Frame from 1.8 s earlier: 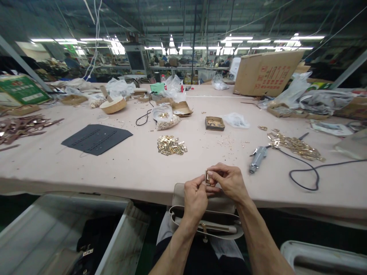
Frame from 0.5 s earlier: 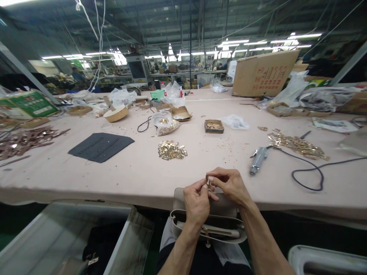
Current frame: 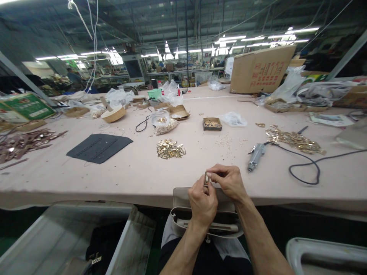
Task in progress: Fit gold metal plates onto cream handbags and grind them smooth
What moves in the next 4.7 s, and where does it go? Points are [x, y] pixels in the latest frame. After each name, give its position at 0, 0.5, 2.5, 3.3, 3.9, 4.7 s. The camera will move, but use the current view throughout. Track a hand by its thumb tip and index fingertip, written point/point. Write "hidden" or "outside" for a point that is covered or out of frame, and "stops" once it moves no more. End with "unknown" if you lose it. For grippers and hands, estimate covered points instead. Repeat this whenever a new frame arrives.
cream handbag: [206, 215] [205, 215] [206, 210] stops
gray corded rotary tool: [256, 156] [256, 156] [272, 154] [266, 154] stops
left hand: [211, 182]/[212, 176] [209, 177]/[214, 184] [210, 176]/[213, 182] stops
right hand: [208, 174]/[207, 174] [208, 174]/[208, 175] [269, 145]/[270, 147] [263, 146]/[265, 147] stops

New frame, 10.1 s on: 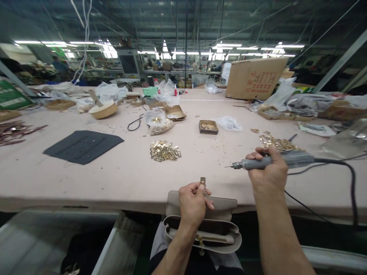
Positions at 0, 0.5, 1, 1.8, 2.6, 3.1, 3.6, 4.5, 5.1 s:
gray corded rotary tool: [272, 161] [257, 173] [245, 173] [270, 163] [259, 159] [258, 159] [258, 160] [259, 161] [267, 165]
right hand: [269, 147]/[268, 152] [242, 157]/[244, 163] [217, 163]/[220, 170] [250, 161]/[248, 168] [260, 147]/[260, 153] [255, 150]/[257, 153] [255, 149]/[258, 153] [256, 149]/[259, 153] [261, 152]/[263, 156]

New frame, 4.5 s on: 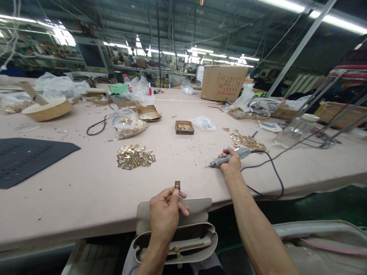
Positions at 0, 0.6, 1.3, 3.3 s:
cream handbag: [175, 233] [176, 239] [175, 241] outside
gray corded rotary tool: [231, 157] [235, 163] [215, 178] hidden
right hand: [228, 147]/[230, 150] [230, 151]/[232, 154] [201, 166]/[202, 173] unknown

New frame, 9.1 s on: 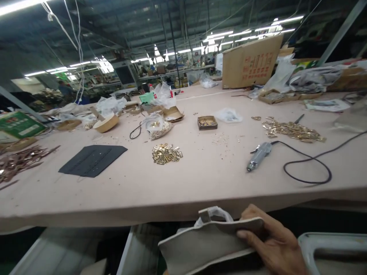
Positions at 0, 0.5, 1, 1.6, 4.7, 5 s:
cream handbag: [211, 248] [215, 239] [213, 236] [217, 232] hidden [208, 229]
gold metal plate: hidden hidden hidden hidden [270, 164] [223, 231]
right hand: [241, 231]/[246, 232] [230, 211]/[228, 210] [227, 213]/[223, 210] [230, 211]/[226, 207] [267, 164]/[269, 160] [226, 228]/[224, 225]

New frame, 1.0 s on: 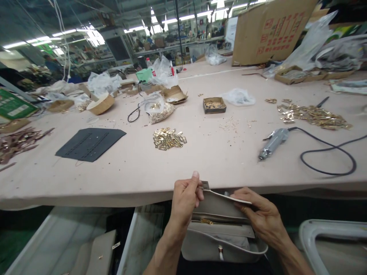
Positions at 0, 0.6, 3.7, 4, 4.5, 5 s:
cream handbag: [222, 228] [226, 224] hidden [213, 217] [217, 216] [217, 217]
gold metal plate: hidden hidden [297, 154] [232, 221] [219, 219] [218, 221]
left hand: [199, 172]/[204, 188] [219, 194]/[214, 188] unknown
right hand: [237, 204]/[232, 200] [239, 201]/[234, 197] [293, 155]/[296, 149] [235, 219]/[233, 215] [224, 217]/[226, 219] [224, 219]/[226, 223]

